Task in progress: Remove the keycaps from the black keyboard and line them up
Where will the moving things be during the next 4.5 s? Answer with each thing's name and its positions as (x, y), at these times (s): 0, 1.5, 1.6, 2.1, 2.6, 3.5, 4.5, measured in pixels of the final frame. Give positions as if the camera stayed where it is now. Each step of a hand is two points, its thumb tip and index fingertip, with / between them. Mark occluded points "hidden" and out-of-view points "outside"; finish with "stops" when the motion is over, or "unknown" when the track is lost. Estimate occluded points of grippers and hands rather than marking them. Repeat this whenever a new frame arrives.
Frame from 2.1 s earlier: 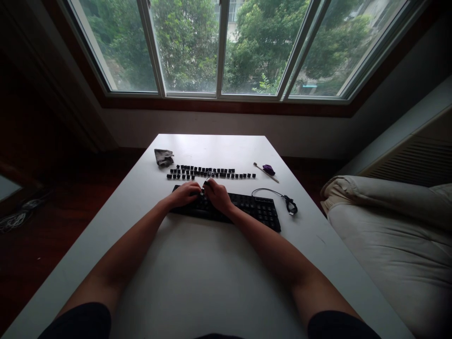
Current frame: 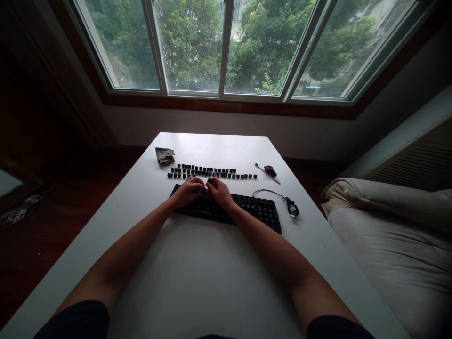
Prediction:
black keycap: (203, 188) (194, 176) (194, 177) (199, 177) stops
left hand: (204, 196)/(206, 192) (192, 176)/(193, 174) (194, 177)/(196, 175) (200, 179)/(201, 177) (201, 179)/(200, 177) (200, 176)/(202, 174) (199, 186)/(200, 187)

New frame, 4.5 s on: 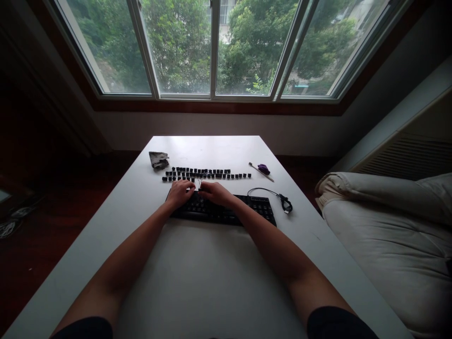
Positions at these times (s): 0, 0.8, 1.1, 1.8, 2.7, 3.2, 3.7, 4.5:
wire keycap puller: (201, 188) (203, 188) (203, 189) (203, 188) (209, 182) (211, 181) (209, 182) (212, 179)
black keycap: hidden hidden hidden (201, 195) (204, 189) (204, 191) (202, 190) (193, 180)
left hand: (194, 188)/(195, 189) (200, 202)/(202, 199) (202, 202)/(203, 199) (201, 202)/(202, 200) (202, 198)/(204, 189) (201, 197)/(206, 193) (202, 198)/(205, 195) (191, 181)/(193, 177)
right hand: (200, 193)/(203, 193) (200, 195)/(203, 194) (200, 195)/(203, 195) (202, 193)/(203, 194) (207, 185)/(208, 188) (208, 183)/(209, 186) (206, 186)/(208, 189) (210, 182)/(211, 186)

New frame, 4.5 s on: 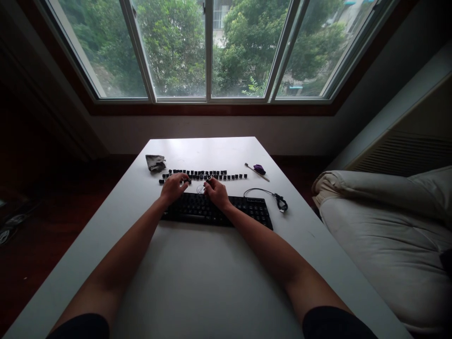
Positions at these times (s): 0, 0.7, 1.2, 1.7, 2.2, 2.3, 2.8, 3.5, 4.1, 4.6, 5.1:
wire keycap puller: (208, 181) (209, 182) (221, 177) (219, 177) (206, 186) (205, 186) (200, 193) (203, 191) (207, 186) (212, 181) (213, 180)
left hand: (188, 183)/(189, 179) (194, 183)/(196, 181) (194, 182)/(196, 180) (197, 187)/(197, 186) (199, 195)/(198, 195) (198, 196)/(198, 195) (194, 193)/(196, 193) (198, 203)/(199, 201) (202, 197)/(203, 194) (202, 196)/(205, 192) (204, 196)/(206, 193)
right hand: (206, 183)/(207, 187) (206, 183)/(207, 187) (218, 175)/(218, 181) (215, 174)/(215, 180) (203, 190)/(206, 192) (202, 192)/(204, 194) (200, 199)/(200, 198) (200, 198)/(199, 198) (205, 188)/(207, 190) (208, 183)/(209, 182) (208, 184)/(210, 186)

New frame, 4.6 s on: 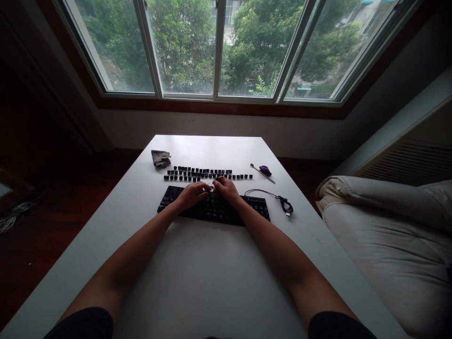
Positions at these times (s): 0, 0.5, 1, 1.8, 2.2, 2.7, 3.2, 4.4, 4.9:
wire keycap puller: (218, 180) (219, 179) (224, 177) (223, 177) (220, 179) (209, 186) (207, 188) (210, 187) (214, 183)
black keycap: (211, 188) (212, 189) (202, 178) stops
left hand: (208, 194)/(211, 190) (209, 195)/(212, 191) (203, 180)/(204, 178) (204, 181)/(205, 178) (204, 179)/(205, 178) (205, 191)/(207, 192) (205, 194)/(207, 195) (203, 201)/(205, 199) (206, 198)/(208, 195)
right hand: (214, 181)/(214, 181) (214, 182)/(215, 184) (219, 178)/(220, 181) (219, 178)/(220, 181) (216, 179)/(217, 185) (208, 189)/(208, 191) (206, 193)/(206, 194) (208, 193)/(208, 193) (211, 188)/(212, 189)

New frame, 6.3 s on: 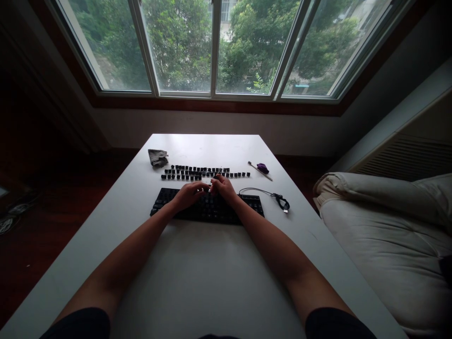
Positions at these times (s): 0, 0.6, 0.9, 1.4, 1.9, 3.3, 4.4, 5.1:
wire keycap puller: (216, 178) (221, 175) (221, 175) (220, 176) (212, 182) (205, 188) (217, 178) (228, 174)
black keycap: (209, 187) (204, 177) stops
black keycap: hidden hidden hidden hidden hidden hidden (210, 188) (206, 177)
left hand: (206, 193)/(210, 190) (204, 179)/(206, 176) (205, 178)/(207, 177) (204, 179)/(205, 176) (203, 189)/(205, 189) (200, 200)/(202, 198) (204, 194)/(210, 188) (205, 181)/(208, 176)
right hand: (212, 180)/(212, 179) (217, 176)/(218, 178) (217, 176)/(218, 179) (216, 176)/(217, 178) (209, 186)/(211, 184) (203, 194)/(202, 193) (212, 179)/(214, 180) (224, 172)/(226, 175)

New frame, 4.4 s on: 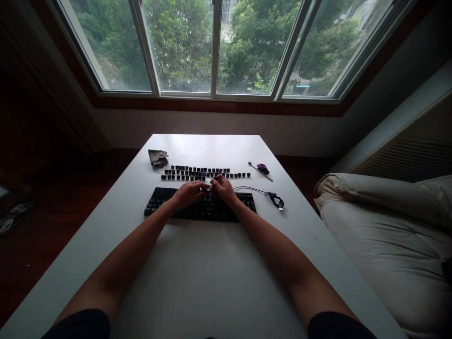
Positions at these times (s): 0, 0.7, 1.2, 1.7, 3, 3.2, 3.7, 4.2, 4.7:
wire keycap puller: (217, 179) (228, 174) (231, 174) (231, 174) (202, 188) (203, 188) (210, 184) (216, 179) (218, 178)
black keycap: (210, 188) (206, 177) stops
left hand: (203, 194)/(210, 189) (204, 182)/(208, 177) (209, 179)/(210, 177) (209, 179)/(210, 178) (200, 193)/(204, 191) (201, 193)/(205, 191) (199, 198)/(206, 196) (206, 196)/(209, 191) (207, 195)/(212, 191)
right hand: (211, 180)/(214, 181) (223, 173)/(226, 176) (226, 172)/(228, 175) (226, 172)/(228, 175) (203, 197)/(200, 194) (204, 197)/(201, 194) (207, 189)/(209, 189) (212, 182)/(215, 184) (213, 180)/(216, 182)

